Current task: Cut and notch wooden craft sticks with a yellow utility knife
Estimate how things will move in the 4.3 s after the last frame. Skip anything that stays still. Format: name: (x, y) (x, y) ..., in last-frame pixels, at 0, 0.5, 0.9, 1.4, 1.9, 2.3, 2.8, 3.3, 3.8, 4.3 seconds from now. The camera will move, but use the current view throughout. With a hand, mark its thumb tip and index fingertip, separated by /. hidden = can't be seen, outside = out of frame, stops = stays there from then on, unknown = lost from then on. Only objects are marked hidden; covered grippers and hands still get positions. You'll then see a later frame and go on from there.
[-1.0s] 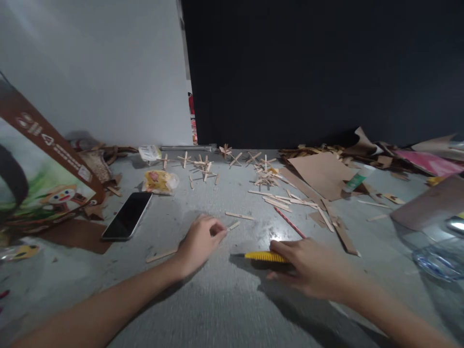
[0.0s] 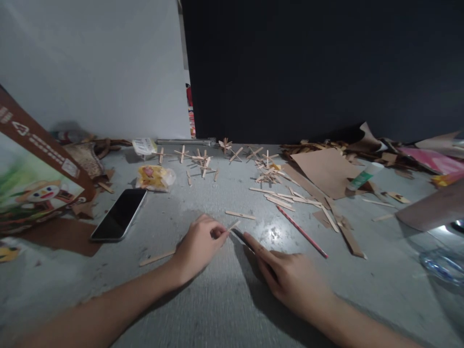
yellow utility knife: (250, 246) (248, 246) (245, 245) (246, 245) (250, 236) (250, 244) stops
left hand: (226, 232)/(226, 237) (226, 232)/(225, 237) (226, 231)/(227, 239) (226, 230)/(227, 238) (226, 233)/(229, 240) (232, 246)/(231, 248) (224, 241)/(227, 250) (227, 239)/(227, 247) (230, 239)/(238, 235) (234, 243)/(238, 247)
right hand: (261, 259)/(243, 234) (261, 262)/(242, 234) (258, 265)/(240, 237) (257, 260)/(241, 234) (264, 255)/(244, 228) (270, 265)/(245, 236) (270, 258)/(250, 238) (264, 257)/(248, 238) (276, 259)/(253, 236) (266, 255)/(250, 236)

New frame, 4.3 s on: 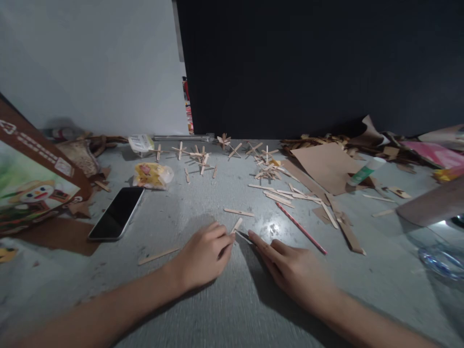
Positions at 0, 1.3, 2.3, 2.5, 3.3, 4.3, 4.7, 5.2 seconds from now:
left hand: (232, 241)/(237, 245) (232, 241)/(237, 247) (232, 241)/(236, 246) (231, 239)/(237, 242) (232, 241)/(232, 244) (232, 239)/(234, 247) (229, 234)/(234, 238) (221, 226)/(217, 234)
right hand: (265, 253)/(248, 233) (268, 253)/(246, 231) (273, 255)/(245, 233) (278, 257)/(244, 233) (270, 256)/(241, 236) (270, 260)/(241, 237) (279, 265)/(247, 235) (270, 255)/(248, 228)

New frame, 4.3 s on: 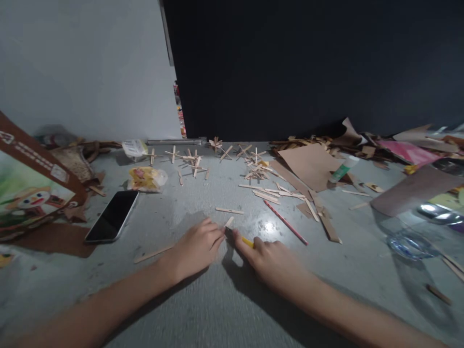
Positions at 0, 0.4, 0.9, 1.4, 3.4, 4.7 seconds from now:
yellow utility knife: (246, 241) (248, 240) (246, 237) (247, 237) (245, 243) (269, 308)
wooden craft stick: (227, 224) (225, 225) (220, 226) (216, 230) (220, 224) (220, 224)
left hand: (223, 236)/(225, 243) (220, 231)/(225, 235) (213, 225)/(210, 232) (211, 226)/(213, 235) outside (210, 215)/(210, 212)
right hand: (258, 253)/(232, 234) (266, 257)/(237, 232) (258, 249)/(238, 226) (251, 239)/(238, 222) (246, 242)/(237, 230) (266, 198)/(267, 198)

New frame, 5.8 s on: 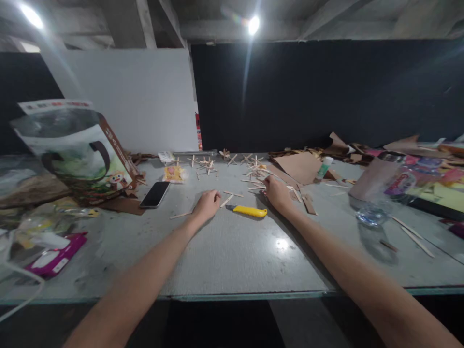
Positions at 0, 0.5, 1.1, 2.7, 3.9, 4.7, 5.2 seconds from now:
wooden craft stick: hidden (235, 195) (221, 191) hidden (217, 191) (218, 200) (220, 201)
left hand: (216, 197)/(221, 199) (232, 197)/(234, 199) (217, 186)/(219, 192) unknown
right hand: (265, 184)/(263, 183) (241, 193)/(239, 197) (232, 204)/(234, 194) (235, 201)/(240, 209) stops

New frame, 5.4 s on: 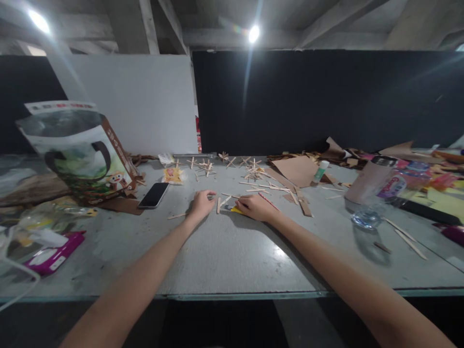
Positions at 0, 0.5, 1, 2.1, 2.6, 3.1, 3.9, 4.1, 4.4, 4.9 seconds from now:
wooden craft stick: (218, 205) (219, 204) (219, 203) (222, 203) (223, 205) (223, 204) (220, 201) (216, 198) (212, 197) (217, 201)
left hand: (215, 199)/(217, 196) (219, 207)/(219, 199) (221, 208)/(220, 196) (225, 213)/(225, 199) (228, 214)/(227, 202) (229, 214)/(226, 202) (223, 207)/(221, 197) (221, 203)/(217, 196) (217, 200)/(213, 195) (225, 209)/(224, 200)

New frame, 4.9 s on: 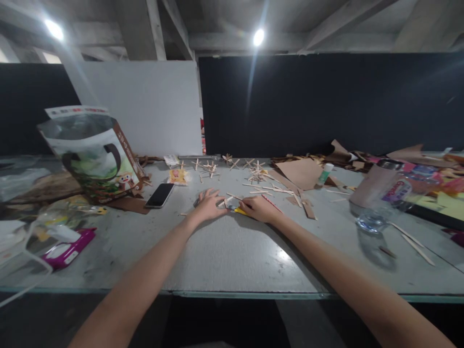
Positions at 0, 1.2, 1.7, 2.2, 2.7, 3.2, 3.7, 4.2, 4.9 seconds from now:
yellow utility knife: (241, 211) (241, 211) (238, 200) stops
wooden craft stick: (221, 202) (217, 192) (220, 195) (222, 197) (220, 196) (219, 195) (226, 200) stops
left hand: (229, 210)/(227, 201) (221, 197)/(218, 190) (222, 201)/(223, 191) (222, 204)/(224, 191) (220, 203)/(223, 189) (220, 200)/(222, 188) (227, 208)/(226, 195) stops
right hand: (238, 203)/(243, 212) (236, 202)/(241, 211) (239, 191)/(242, 203) stops

